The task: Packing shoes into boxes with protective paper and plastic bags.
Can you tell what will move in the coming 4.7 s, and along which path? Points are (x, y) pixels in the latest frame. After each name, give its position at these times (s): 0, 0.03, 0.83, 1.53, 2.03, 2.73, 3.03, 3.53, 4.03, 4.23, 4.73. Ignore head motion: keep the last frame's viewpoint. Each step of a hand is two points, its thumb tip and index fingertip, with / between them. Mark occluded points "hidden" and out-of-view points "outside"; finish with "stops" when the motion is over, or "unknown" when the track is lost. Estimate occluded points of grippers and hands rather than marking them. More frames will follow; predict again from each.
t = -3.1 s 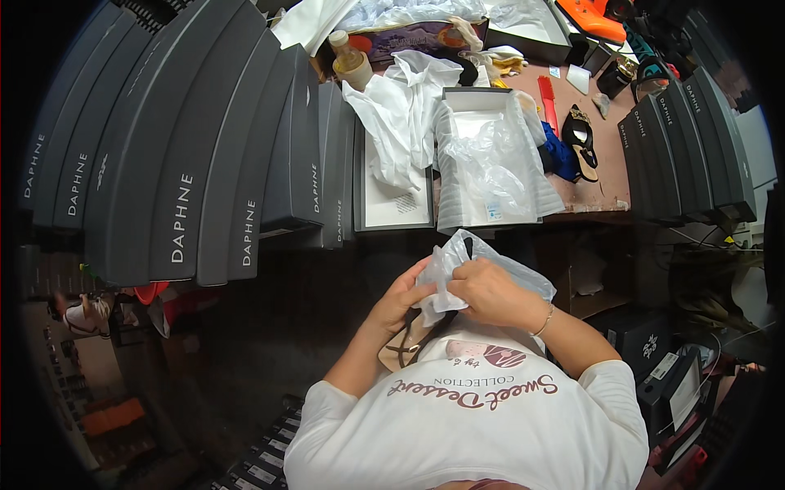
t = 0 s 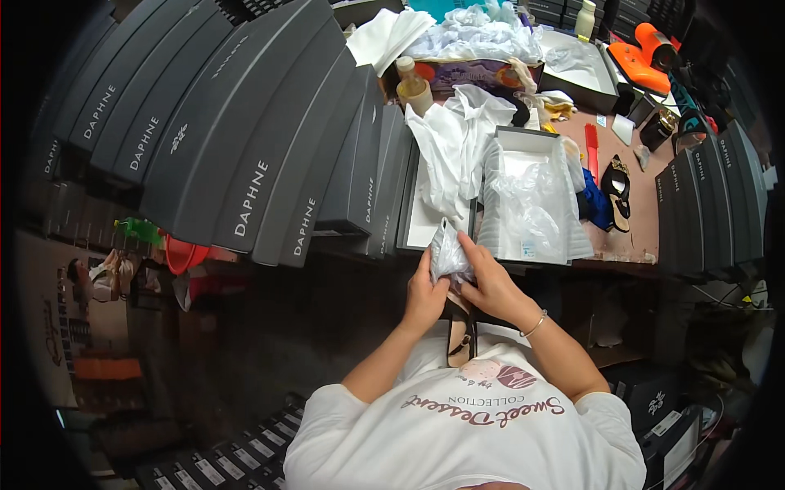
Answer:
black slingback shoe with gold heel: (457, 312) (458, 312) (449, 311) (427, 193) (435, 185) stops
translucent plastic wrapping sheet: (449, 254) (449, 255) (441, 260) (427, 149) stops
translucent plastic wrapping sheet: (530, 206) (530, 206) (530, 206) (528, 200) (472, 234) (507, 285) (522, 295) (519, 304) (514, 299) (519, 299) (512, 300)
left hand: (443, 282)/(433, 247) (443, 280)/(432, 247) (455, 282)/(439, 237) (448, 191)/(427, 143) (446, 239)/(459, 231) (436, 295)/(406, 251) (449, 267)/(440, 226) (443, 296)/(441, 282) (403, 260)/(412, 247) (408, 252)/(421, 256) (414, 278)/(441, 259)
right hand: (463, 281)/(463, 234) (465, 283)/(466, 234) (464, 293)/(463, 243) (517, 233)/(526, 211) (545, 263)/(556, 237) (579, 267)/(579, 260) (582, 277)/(586, 260) (578, 316)/(581, 302) (622, 284)/(623, 282) (623, 297)/(625, 302) (593, 333)/(588, 293)

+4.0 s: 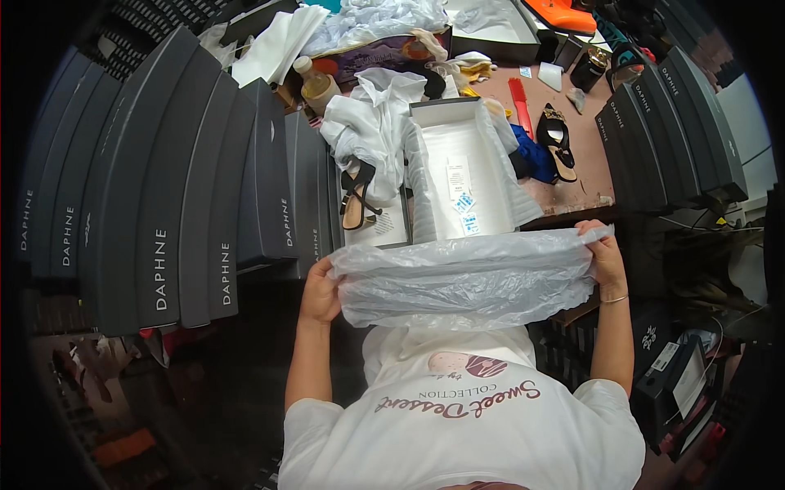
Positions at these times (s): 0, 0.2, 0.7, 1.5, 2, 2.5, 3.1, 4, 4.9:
black slingback shoe with gold buckle: (557, 142) (557, 142) (557, 142) (557, 142) (557, 142) (515, 185) (468, 231) (460, 336) (436, 331)
translucent plastic wrapping sheet: (466, 281) (472, 280) (463, 283) (446, 273) (461, 259) (564, 146) (469, 189) (397, 265) (381, 272)
left hand: (342, 267)/(348, 252) (344, 259)/(358, 260) (357, 283)/(380, 257) (356, 245)/(361, 232) (352, 244)/(360, 215) (445, 252)/(447, 235) (402, 210)/(429, 201) (413, 288)/(418, 273) (400, 303)/(397, 279)
right hand: (582, 237)/(583, 234) (586, 250)/(590, 255) (561, 296)/(546, 255) (532, 296)/(534, 283) (518, 256)/(509, 246) (571, 155)/(563, 154) (519, 241)/(507, 221) (453, 289)/(453, 277) (470, 293)/(463, 286)

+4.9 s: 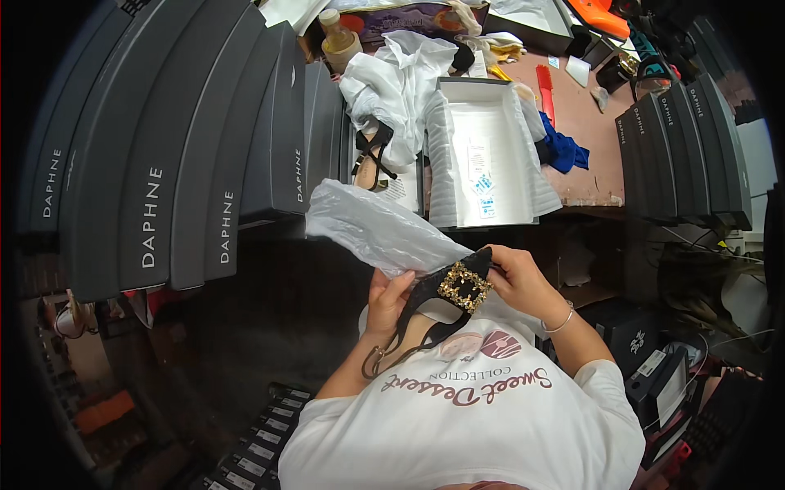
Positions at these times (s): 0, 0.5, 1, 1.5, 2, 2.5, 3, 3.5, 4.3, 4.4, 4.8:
black slingback shoe with gold buckle: (434, 306) (423, 292) (429, 297) (425, 297) (428, 294) (407, 306) (403, 303) (416, 295) (426, 274) stops
translucent plastic wrapping sheet: (392, 239) (389, 263) (392, 264) (386, 262) (401, 265) (431, 265) (435, 259) (444, 260) (416, 210) (413, 210) (406, 225)
left hand: (410, 274)/(406, 248) (416, 290)/(418, 263) (419, 299)/(418, 268) (413, 298)/(413, 272) (415, 294)/(409, 274) (415, 262)/(414, 228) (427, 274)/(419, 231) (416, 277)/(410, 237) (422, 227)/(410, 191) (421, 235)/(403, 190) (405, 243)/(388, 195)
right hand: (484, 271)/(478, 263) (477, 247)/(471, 244) (480, 252)/(469, 249) (477, 251)/(466, 246) (480, 247)/(470, 220) (453, 279)/(435, 269) (455, 307)/(437, 279) (479, 236)/(486, 235) (417, 281)/(408, 256) (429, 285)/(416, 256) (418, 293)/(415, 280)

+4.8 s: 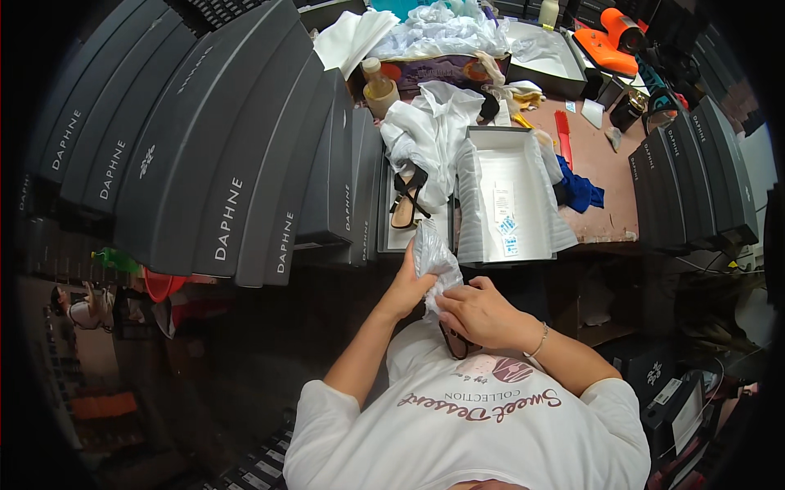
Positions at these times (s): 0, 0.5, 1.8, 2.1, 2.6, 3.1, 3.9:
black slingback shoe with gold heel: (408, 185) (408, 185) (408, 185) (410, 186) (455, 234) (465, 289) (461, 286)
black slingback shoe with gold buckle: (448, 306) (440, 294) (469, 266) (510, 203) (524, 195) stops
translucent plastic wrapping sheet: (401, 149) (401, 149) (401, 149) (400, 153) (449, 181) (459, 244) (455, 247)
translucent plastic wrapping sheet: (435, 261) (420, 245) (463, 211) (497, 163) (516, 164) stops
left hand: (434, 277)/(421, 233) (434, 261)/(420, 230) (470, 241)/(441, 191) (425, 218)/(396, 193) (438, 260)/(392, 224) (446, 273)/(439, 239) (458, 275)/(445, 242)
right hand: (445, 319)/(443, 308) (440, 255)/(439, 241) (484, 233)/(481, 204) (500, 166)/(500, 139) (461, 206)/(461, 166) (478, 266)/(477, 223) (470, 269)/(472, 226)

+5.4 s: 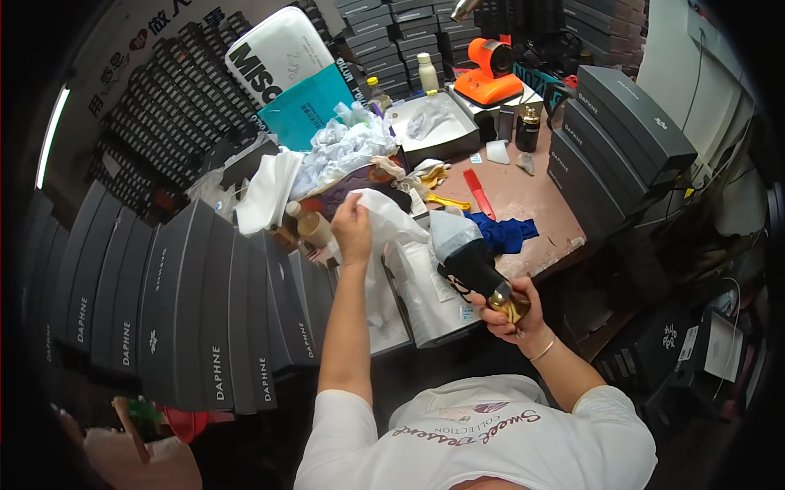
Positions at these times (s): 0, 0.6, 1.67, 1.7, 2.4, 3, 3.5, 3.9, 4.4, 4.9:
black slingback shoe with gold heel: (473, 267) (425, 306) hidden hidden (539, 229) stops
black slingback shoe with gold buckle: (457, 268) (457, 268) (457, 268) (457, 268) (457, 268) (457, 268) (454, 267) (453, 284) (449, 297) (449, 300)
translucent plastic wrapping sheet: (443, 243) (443, 243) (443, 243) (443, 243) (443, 243) (443, 243) (443, 245) (426, 255) (424, 287) hidden
white fabric shoe bag: (390, 220) (396, 261) (517, 214) (532, 210) (536, 222) stops
white fabric shoe bag: (375, 288) (375, 288) (375, 288) (375, 288) (402, 309) (395, 329) (376, 271) (376, 267) (401, 283) (397, 285)
left hand: (360, 205)/(359, 194) (389, 300)/(385, 274) (477, 325)/(468, 294) (464, 314)/(449, 280) (357, 309)/(347, 293) (395, 349)/(365, 323) (381, 290)/(373, 270) (368, 265)/(362, 268) (393, 309)/(383, 283) (417, 302)/(417, 281)
right hand: (516, 278)/(481, 291) (456, 306)/(443, 307) (500, 256)/(499, 247) (511, 243)/(511, 234) (407, 291)/(399, 284) (419, 341)/(406, 336) (449, 302)/(444, 270) (475, 303)/(452, 267) (472, 292)/(451, 283) (459, 284)/(439, 287)

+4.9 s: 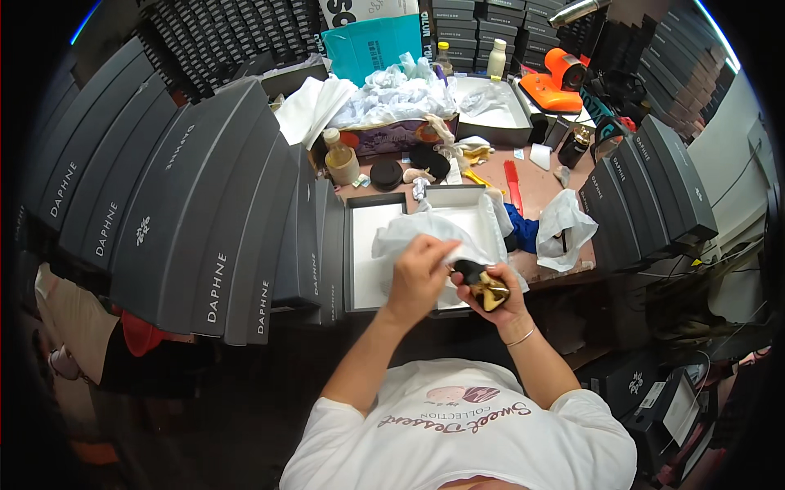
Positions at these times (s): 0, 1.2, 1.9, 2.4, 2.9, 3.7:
white fabric shoe bag: (424, 243) (459, 231) (539, 215) (474, 227) (441, 259) (403, 256)
left hand: (446, 264)/(455, 243) (462, 281)/(454, 259) (434, 346)/(432, 336) (435, 301)/(449, 320) (457, 314)/(453, 311) (437, 288)/(422, 266)
right hand: (484, 261)/(463, 258) (538, 279)/(527, 258) (541, 231)/(532, 221) (463, 271)/(466, 242) (461, 286)/(464, 255) (441, 284)/(450, 255)

